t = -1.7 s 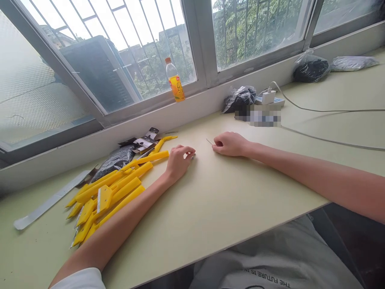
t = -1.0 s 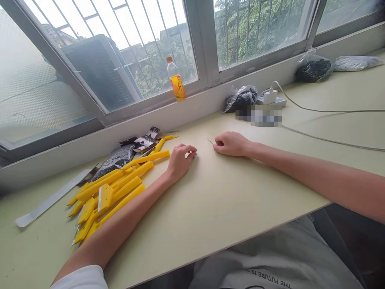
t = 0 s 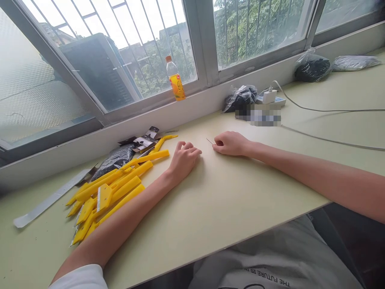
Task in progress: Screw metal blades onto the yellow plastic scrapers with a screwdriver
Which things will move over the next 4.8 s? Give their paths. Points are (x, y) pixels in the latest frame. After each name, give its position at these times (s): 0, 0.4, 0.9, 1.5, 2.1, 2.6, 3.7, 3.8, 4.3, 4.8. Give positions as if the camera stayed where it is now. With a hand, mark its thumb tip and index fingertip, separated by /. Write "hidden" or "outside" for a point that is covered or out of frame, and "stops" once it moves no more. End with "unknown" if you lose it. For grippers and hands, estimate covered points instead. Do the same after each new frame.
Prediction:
left hand: (195, 153)/(201, 158) (195, 154)/(201, 159) (192, 151)/(199, 150) (194, 150)/(197, 151) (204, 157)/(192, 155) (200, 155)/(197, 158) (194, 158)/(197, 161) (195, 158)/(197, 161) (196, 157)/(198, 160) (197, 155)/(198, 157)

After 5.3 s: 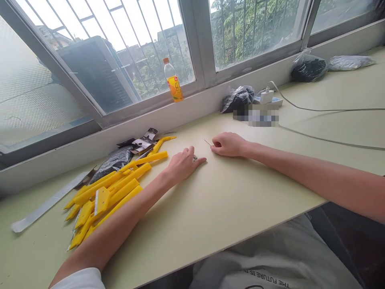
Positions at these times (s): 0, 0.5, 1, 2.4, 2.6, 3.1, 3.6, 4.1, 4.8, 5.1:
left hand: (205, 159)/(194, 156) (203, 157)/(195, 161) (200, 158)/(194, 163) (194, 144)/(188, 157) (190, 144)/(185, 156) (210, 161)/(198, 167) (210, 161)/(200, 166) (207, 162)/(205, 160) (204, 159)/(202, 160) (203, 161)/(205, 158)
right hand: (214, 148)/(222, 150) (214, 148)/(222, 150) (215, 148)/(221, 150) (205, 143)/(214, 148) (196, 144)/(197, 151) (199, 146)/(195, 162) (197, 150)/(196, 159) (198, 149)/(196, 157) (200, 147)/(197, 156) (201, 146)/(197, 154)

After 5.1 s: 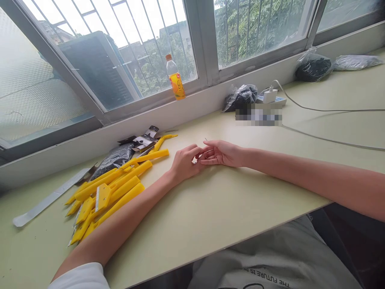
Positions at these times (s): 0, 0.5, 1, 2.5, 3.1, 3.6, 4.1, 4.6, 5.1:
left hand: (204, 159)/(206, 156) (193, 145)/(192, 149) (196, 164)/(198, 157) (194, 155)/(192, 157) (200, 155)/(196, 156) (194, 147)/(194, 150) (196, 158)/(194, 158) (196, 160)/(195, 159) (196, 156)/(194, 158)

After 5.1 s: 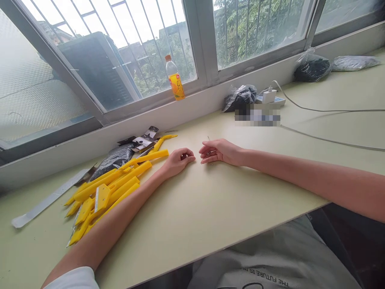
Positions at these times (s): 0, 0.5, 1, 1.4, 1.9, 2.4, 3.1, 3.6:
left hand: (195, 157)/(194, 158) (209, 155)/(208, 156) (214, 163)/(210, 164) (220, 171)/(213, 164) (215, 165)/(210, 167) (186, 140)/(189, 153) stops
right hand: (203, 144)/(202, 151) (201, 145)/(198, 154) (206, 138)/(205, 146) (210, 137)/(208, 141) (205, 139)/(206, 149) (198, 141)/(195, 162) (199, 153)/(188, 161) (194, 180)/(193, 170)

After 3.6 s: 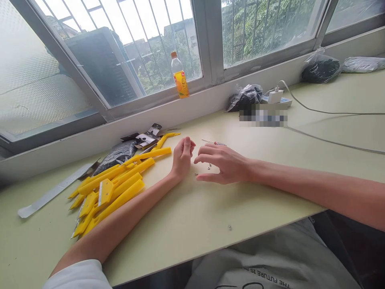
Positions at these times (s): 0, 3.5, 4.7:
left hand: (189, 136)/(194, 148) (194, 137)/(197, 149) (188, 155)/(189, 159)

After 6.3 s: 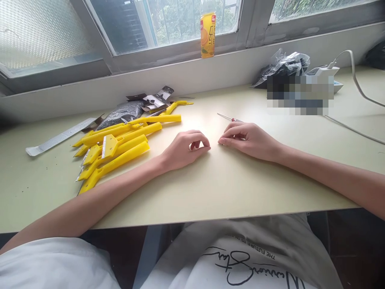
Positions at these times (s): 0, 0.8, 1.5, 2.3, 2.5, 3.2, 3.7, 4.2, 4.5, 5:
tiny silver screw: (220, 144) (220, 143) (223, 143) (222, 144) (222, 144) (219, 146) (218, 148) (217, 151) stops
right hand: (220, 142)/(219, 145) (221, 142)/(222, 145) (224, 140)/(222, 140) (224, 143)/(224, 146) (225, 144)/(223, 145) (222, 146)/(222, 148) (215, 152)/(211, 156) (214, 151)/(210, 153) (222, 148)/(218, 148) (220, 151)/(215, 153)

